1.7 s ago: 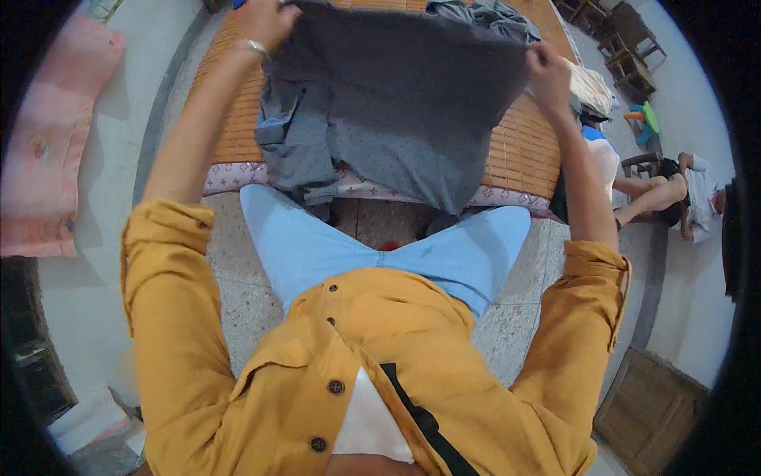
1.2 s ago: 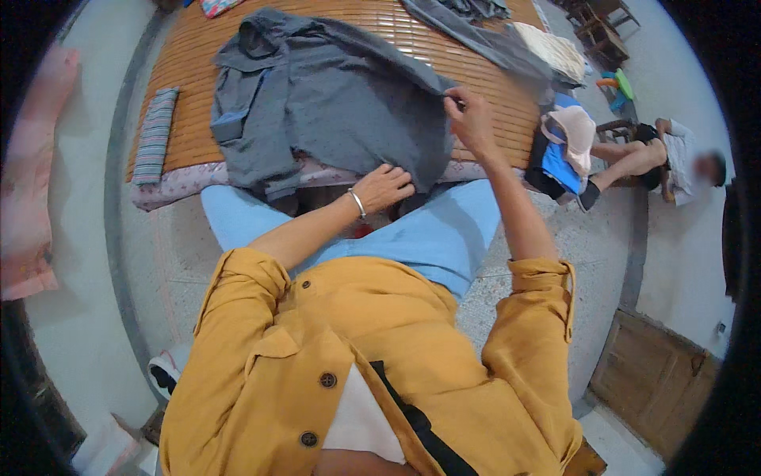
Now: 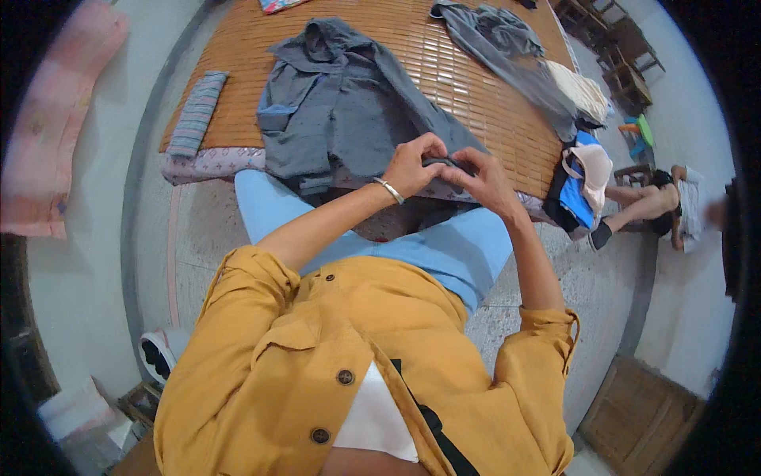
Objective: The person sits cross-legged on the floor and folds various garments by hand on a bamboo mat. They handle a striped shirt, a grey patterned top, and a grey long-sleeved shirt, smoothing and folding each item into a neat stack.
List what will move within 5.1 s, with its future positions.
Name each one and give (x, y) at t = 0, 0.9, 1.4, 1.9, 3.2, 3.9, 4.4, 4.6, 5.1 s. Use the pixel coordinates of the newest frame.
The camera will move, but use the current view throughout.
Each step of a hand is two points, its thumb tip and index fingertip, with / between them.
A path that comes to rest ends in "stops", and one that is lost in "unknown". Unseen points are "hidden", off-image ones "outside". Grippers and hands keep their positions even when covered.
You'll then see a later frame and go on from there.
grey patterned shirt: (354, 117) (399, 127) (400, 129) (401, 148) stops
left hand: (445, 168)/(442, 154) (333, 146)/(328, 121) (268, 106)/(270, 100) (369, 102)/(380, 84) (365, 212)/(366, 199) (339, 174)/(353, 162) (344, 178)/(352, 162) (327, 178)/(341, 166) (352, 190)/(354, 177)
right hand: (454, 169)/(455, 162) (557, 199)/(559, 192) (590, 207)/(591, 200) (577, 213)/(578, 206) (574, 204)/(575, 196) (590, 199)/(589, 192) stops

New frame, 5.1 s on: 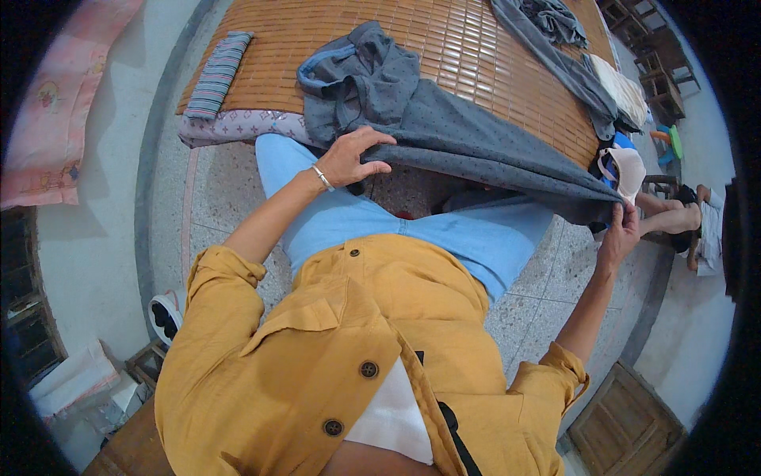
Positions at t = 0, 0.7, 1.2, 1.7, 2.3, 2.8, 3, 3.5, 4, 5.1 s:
grey patterned shirt: (440, 126) (441, 128) (444, 125) outside (437, 36) outside (419, 87) (424, 95) (423, 99) (414, 101)
left hand: (382, 163)/(385, 149) (395, 159)/(401, 152) (390, 135)/(392, 129) outside (207, 10)/outside (226, 31)/(239, 18) (355, 117)/(362, 112) (364, 129)/(374, 121) (379, 146)/(388, 135) (299, 106)/(297, 103)
right hand: (619, 202)/(620, 196) (615, 206)/(616, 200) (637, 195)/(638, 188) unknown

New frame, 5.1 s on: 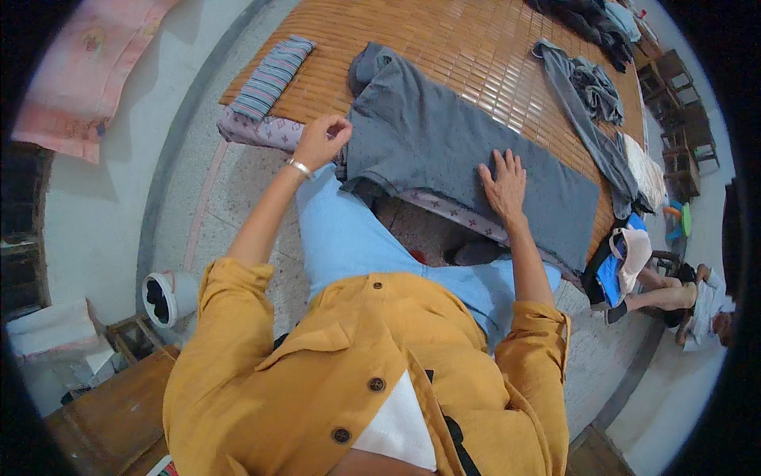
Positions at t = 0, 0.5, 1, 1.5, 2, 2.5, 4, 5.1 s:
left hand: (350, 133)/(349, 129) (388, 55)/(379, 93) (389, 70)/(383, 85) (392, 56)/(378, 65) (361, 46)/(359, 51) (360, 69)/(354, 60) (379, 43)/(373, 45) (374, 59)/(365, 57)
right hand: (482, 167)/(497, 149) (466, 156)/(476, 135) (465, 156)/(475, 134) unknown

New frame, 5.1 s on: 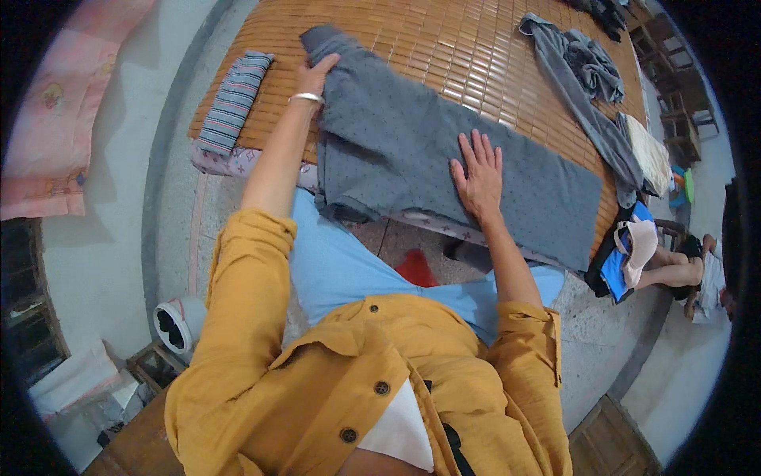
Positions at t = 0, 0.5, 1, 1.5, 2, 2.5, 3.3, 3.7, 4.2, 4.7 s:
left hand: (339, 62)/(331, 60) (315, 70)/(304, 71) (331, 130)/(327, 115) (351, 111)/(352, 112) (348, 112)/(350, 114) (352, 111)/(342, 105) (415, 165)/(398, 114) (418, 167)/(396, 111) (418, 168)/(406, 114) unknown
right hand: (456, 163)/(464, 137) (456, 161)/(465, 135) (448, 160)/(458, 137) (345, 220)/(334, 214) (461, 140)/(454, 138) (432, 163)/(444, 161) (435, 119)/(448, 121) (452, 121)/(453, 127) (440, 128)/(448, 129) (452, 151)/(453, 154)

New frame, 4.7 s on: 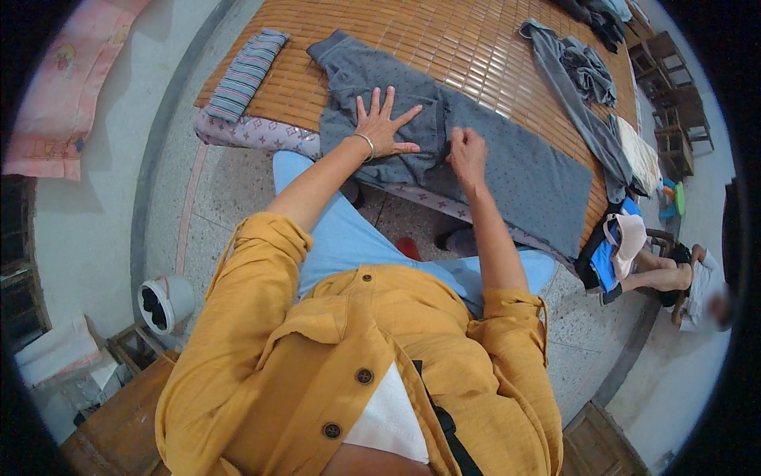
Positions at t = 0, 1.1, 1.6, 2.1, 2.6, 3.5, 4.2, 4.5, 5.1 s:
grey patterned shirt: (445, 143) (448, 143) (461, 146) (449, 148) (450, 155) (460, 152) (464, 144) (459, 141) (456, 141)
right hand: (450, 135)/(451, 139) (463, 101)/(467, 94) (405, 146)/(426, 115) (371, 181)/(370, 166) (365, 195)/(357, 181) (382, 163)/(386, 150) (421, 121)/(426, 101) (392, 145)/(415, 114) (389, 124)/(418, 96)

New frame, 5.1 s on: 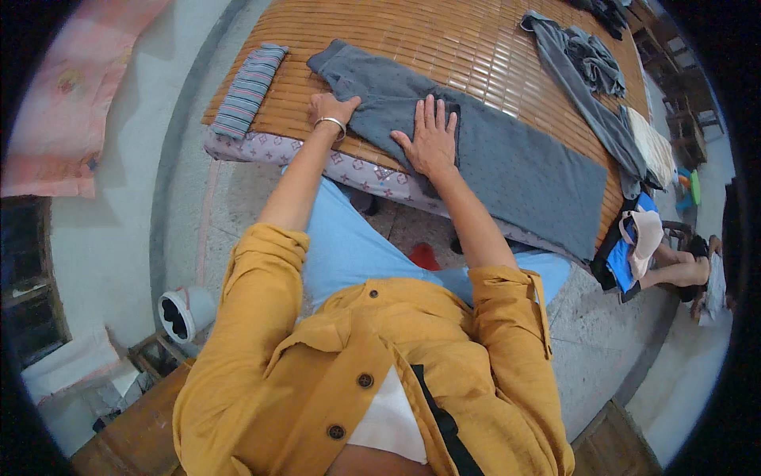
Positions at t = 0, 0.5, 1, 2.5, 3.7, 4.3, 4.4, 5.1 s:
grey patterned shirt: (466, 145) (463, 149) (525, 156) (462, 150) (456, 150) (453, 151) (450, 144) (460, 136)
left hand: (360, 99)/(337, 98) (333, 102)/(337, 93) (506, 172)/(520, 125) (421, 153)/(415, 120) (414, 167)/(412, 127) (383, 121)/(374, 91) (376, 131)/(367, 101) (384, 190)/(404, 150)
right hand: (397, 131)/(425, 101) (385, 127)/(412, 102) (455, 131)/(440, 116) (479, 169)/(484, 166) (450, 186)/(464, 152) (536, 174)/(545, 168) (547, 138)/(556, 130) (451, 211)/(449, 164)

